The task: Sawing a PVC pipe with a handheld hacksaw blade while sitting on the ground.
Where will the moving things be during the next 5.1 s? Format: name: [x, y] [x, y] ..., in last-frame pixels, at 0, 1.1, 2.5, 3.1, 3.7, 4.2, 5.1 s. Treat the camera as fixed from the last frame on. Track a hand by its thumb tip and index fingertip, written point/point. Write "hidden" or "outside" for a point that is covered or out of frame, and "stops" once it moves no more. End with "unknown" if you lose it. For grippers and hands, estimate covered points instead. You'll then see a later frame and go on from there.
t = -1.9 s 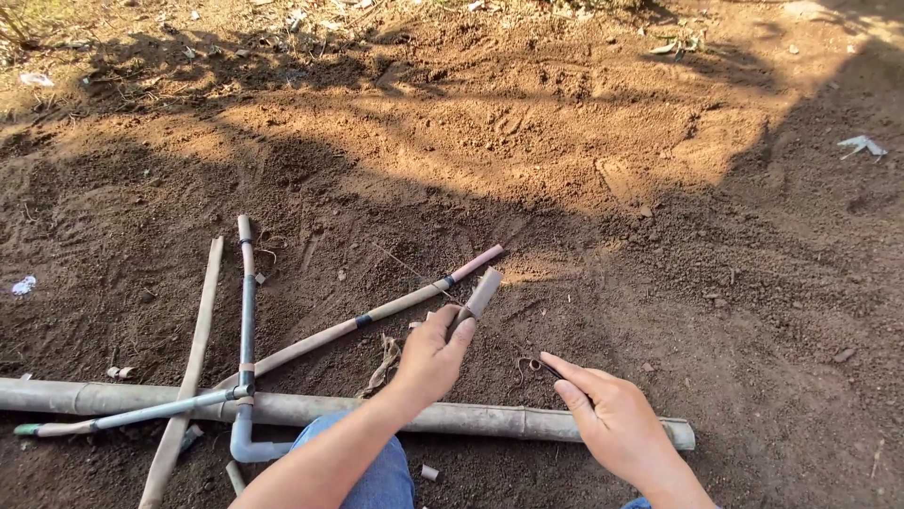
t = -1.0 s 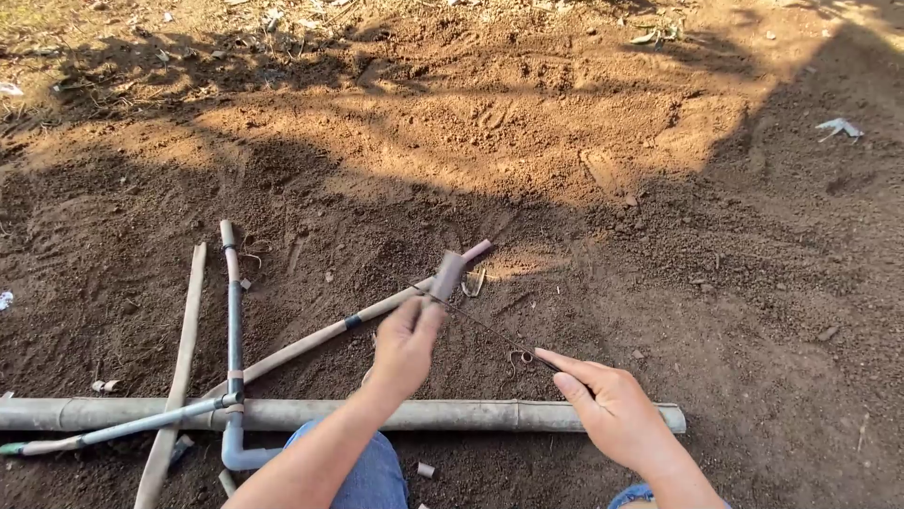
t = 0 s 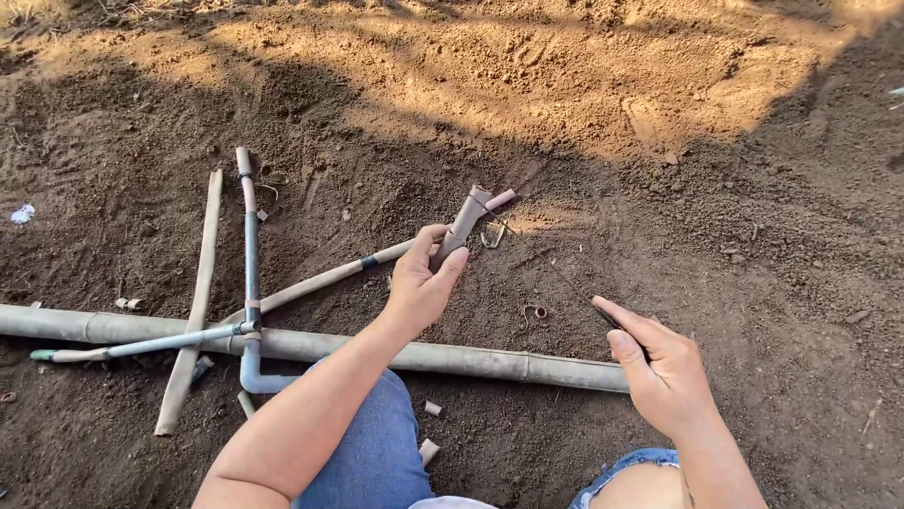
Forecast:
short grey PVC pipe: [460, 229] [452, 224] [442, 216] [458, 229] [495, 265] [484, 254] [487, 259]
hacksaw blade with black handle: [544, 266] [502, 268] [494, 269] [491, 270] [480, 269] [482, 266] [479, 274]
left hand: [462, 258]/[458, 236] [448, 247]/[453, 252] [441, 240]/[440, 248] [453, 254]/[459, 266] [485, 292]/[485, 288] [482, 276]/[479, 283] [493, 284]/[489, 275]
right hand: [614, 336]/[601, 303] [593, 343]/[581, 311] [578, 351]/[565, 318] [577, 347]/[564, 318] [565, 347]/[551, 315] stops

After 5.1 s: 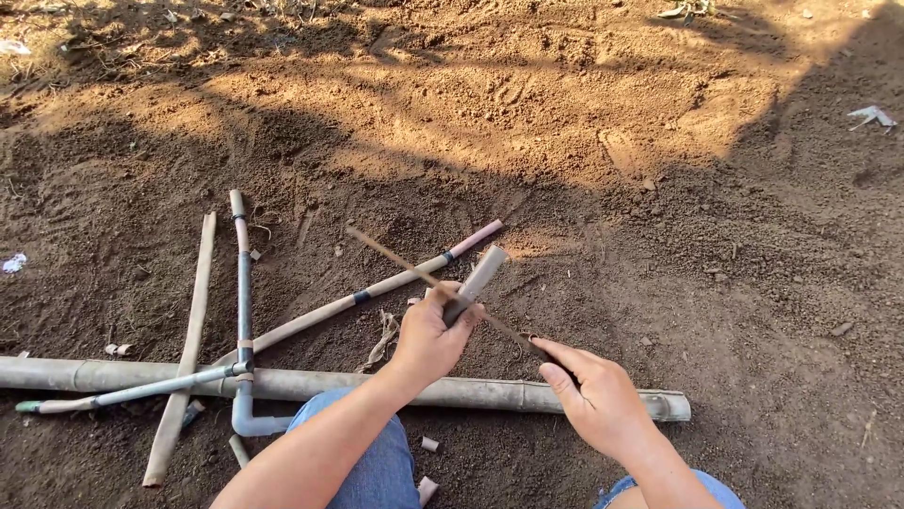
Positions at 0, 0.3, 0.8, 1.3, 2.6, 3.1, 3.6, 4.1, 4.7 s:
short grey PVC pipe: [470, 287] [465, 279] [448, 268] [454, 258] [515, 338] [505, 315] [495, 301] [478, 285] [474, 282]
hacksaw blade with black handle: [463, 301] [460, 309] [500, 271] [564, 351] [533, 237] [509, 234] [512, 232] [470, 260] [470, 270]
left hand: [477, 311]/[473, 302] [457, 309]/[466, 294] [444, 284]/[449, 264] [447, 285]/[454, 262] [498, 336]/[513, 355] [488, 320]/[498, 329] [479, 314]/[481, 299] [475, 303]/[465, 286] [473, 300]/[458, 283]
right hand: [546, 369]/[537, 343] [541, 372]/[533, 351] [571, 364]/[562, 339] [559, 360]/[554, 337] [558, 333]/[551, 322] [542, 341]/[539, 321] [552, 342]/[530, 331] [534, 360]/[508, 357] [535, 367]/[519, 323]

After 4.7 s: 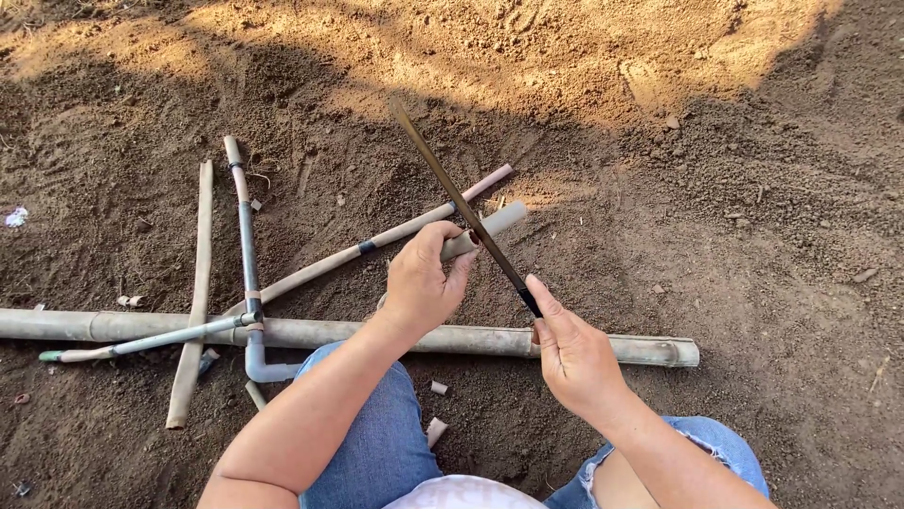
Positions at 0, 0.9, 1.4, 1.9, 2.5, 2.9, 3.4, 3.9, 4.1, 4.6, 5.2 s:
short grey PVC pipe: [477, 235] [472, 238] [442, 207] [443, 207] [431, 203] [459, 223] [469, 232] [481, 246] [462, 232] [491, 260] [453, 222]
hacksaw blade with black handle: [473, 222] [472, 235] [464, 234] [468, 241] [463, 238] [469, 238] [472, 235] [474, 237] [473, 241] [478, 235] [467, 236]
left hand: [477, 254]/[461, 237] [462, 255]/[457, 241] [432, 228]/[424, 217] [430, 235]/[421, 216] [423, 223]/[414, 217] [449, 245]/[441, 236] [458, 254]/[449, 245] [469, 267]/[462, 260] [458, 252]/[446, 247] [482, 283]/[477, 275] [445, 245]/[440, 242]

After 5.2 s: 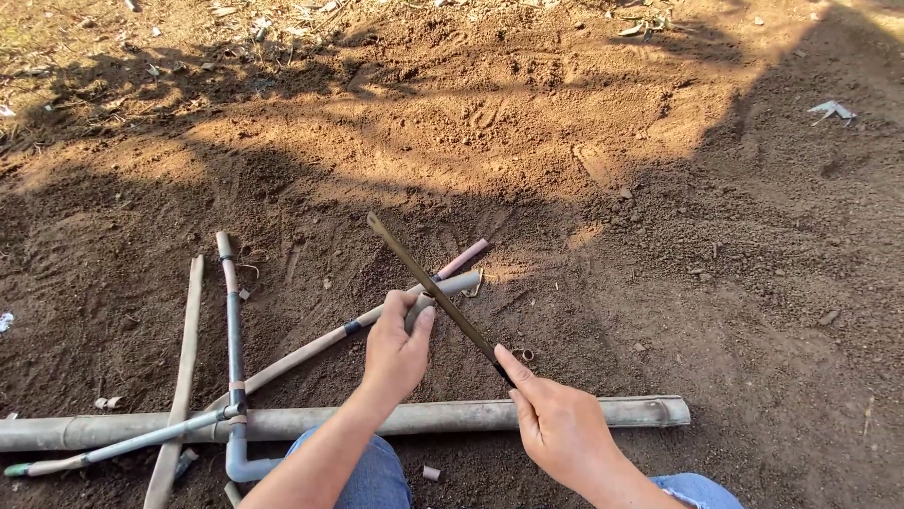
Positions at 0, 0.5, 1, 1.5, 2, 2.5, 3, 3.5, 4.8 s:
short grey PVC pipe: [432, 293] [469, 320] [469, 323] [434, 300] [449, 310] [445, 303] [451, 311] [420, 291] [409, 285]
left hand: [426, 314]/[421, 311] [461, 340]/[457, 335] [462, 341]/[456, 338] [428, 322]/[426, 318] [441, 331]/[428, 317] [437, 326]/[423, 312] [444, 333]/[434, 313] [417, 316]/[408, 303] [406, 309]/[399, 304]

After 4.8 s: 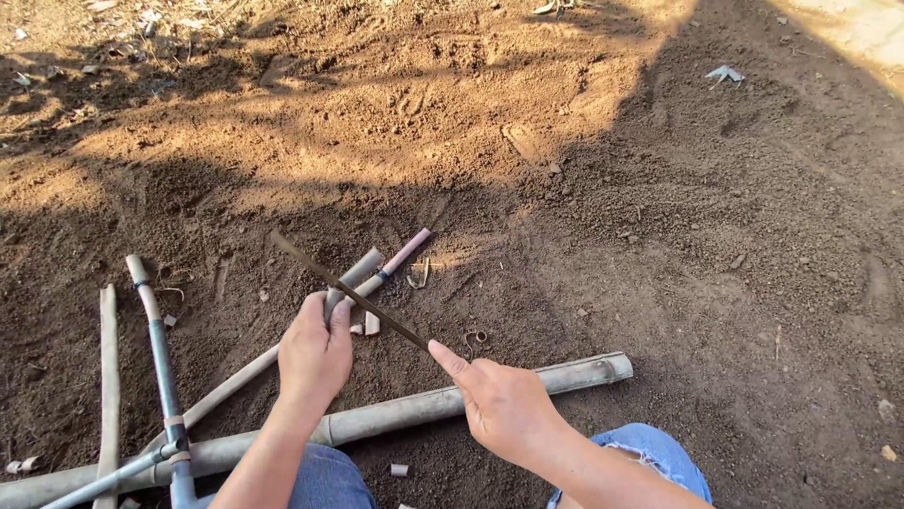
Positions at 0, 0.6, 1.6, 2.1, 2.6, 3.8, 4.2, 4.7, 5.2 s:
short grey PVC pipe: [343, 284] [347, 290] [398, 314] [386, 303] [356, 291] [393, 307] [365, 287] [362, 296] [353, 289]
hacksaw blade with black handle: [366, 304] [366, 306] [383, 299] [377, 298] [371, 301] [399, 312] [404, 314] [393, 316] [382, 311]
left hand: [342, 309]/[335, 305] [347, 319]/[345, 305] [398, 336]/[389, 335] [381, 326]/[376, 320] [355, 314]/[347, 312] [388, 326]/[397, 319] [370, 316]/[360, 290] [361, 320]/[359, 303] [351, 309]/[357, 320]
right hand: [468, 389]/[435, 342] [464, 383]/[436, 340] [467, 381]/[441, 334] [465, 380]/[439, 335] [463, 385]/[438, 340] [476, 386]/[461, 330] [480, 379]/[468, 343] [484, 377]/[461, 341] [482, 384]/[454, 342]

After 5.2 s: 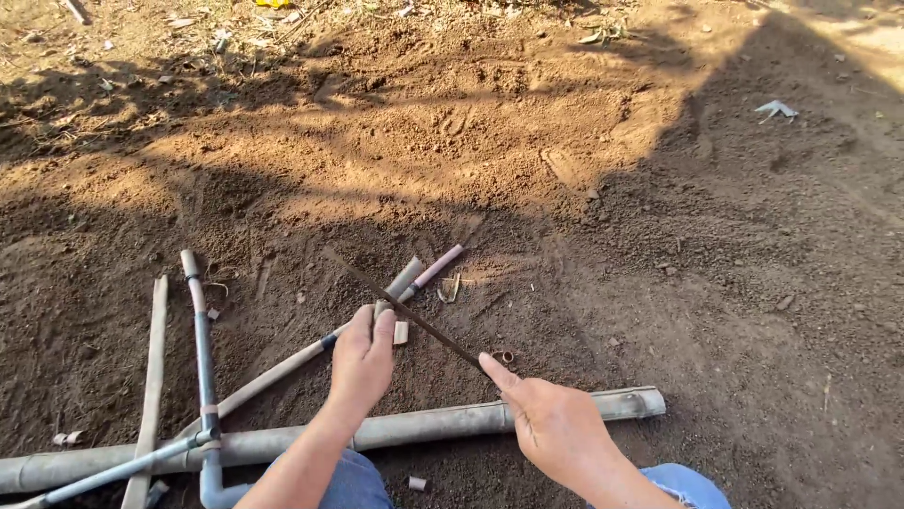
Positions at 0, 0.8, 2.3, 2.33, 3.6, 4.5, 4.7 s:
short grey PVC pipe: [390, 296] [425, 316] [424, 331] [423, 331] [421, 326] [394, 307] [436, 335]
left hand: [387, 315]/[391, 327] [421, 337]/[427, 341] [401, 341]/[406, 349] [406, 342]/[409, 353] [418, 350]/[423, 346] [395, 334]/[400, 328] [433, 360]/[429, 363]
right hand: [511, 400]/[486, 356] [507, 398]/[483, 353] [497, 412]/[468, 359] stops

